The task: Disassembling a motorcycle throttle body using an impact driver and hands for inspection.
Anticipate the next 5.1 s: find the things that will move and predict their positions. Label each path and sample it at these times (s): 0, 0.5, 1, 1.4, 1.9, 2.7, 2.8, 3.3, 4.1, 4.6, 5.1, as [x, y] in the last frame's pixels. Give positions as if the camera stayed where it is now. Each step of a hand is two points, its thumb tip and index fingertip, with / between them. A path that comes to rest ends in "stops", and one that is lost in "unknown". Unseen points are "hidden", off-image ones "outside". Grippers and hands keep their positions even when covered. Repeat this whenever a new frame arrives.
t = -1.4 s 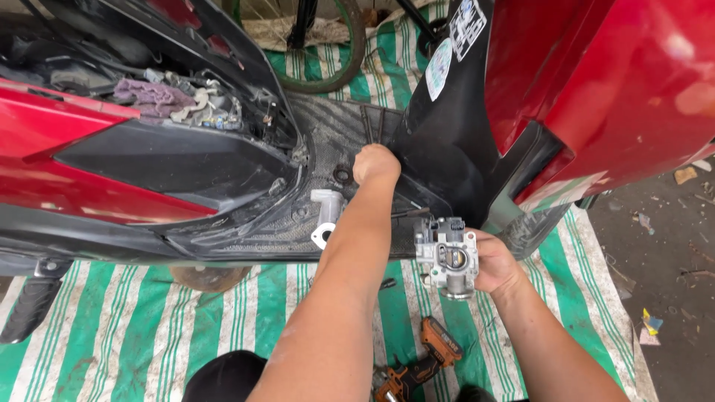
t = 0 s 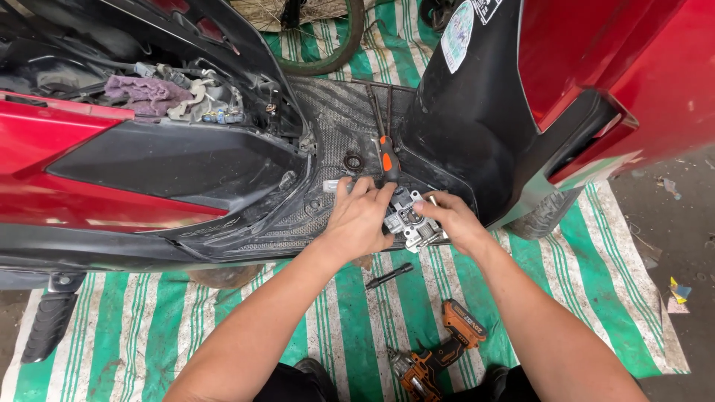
left hand: [388, 237]/[391, 185] [378, 211]/[385, 187] [370, 196]/[380, 182] [369, 204]/[392, 180] [386, 220]/[396, 169] outside/[405, 377] outside/[413, 382] [424, 387]/[450, 359] [385, 254]/[396, 232] [443, 312]/[433, 250] outside/[367, 401]
right hand: [413, 203]/[416, 199] [426, 234]/[430, 221] [419, 216]/[420, 209] [417, 198]/[417, 186] [461, 211]/[462, 212] [458, 188]/[467, 182] [450, 191]/[461, 188] [440, 271]/[462, 280] [481, 335]/[420, 254] [479, 336]/[462, 267] outside/[440, 356]

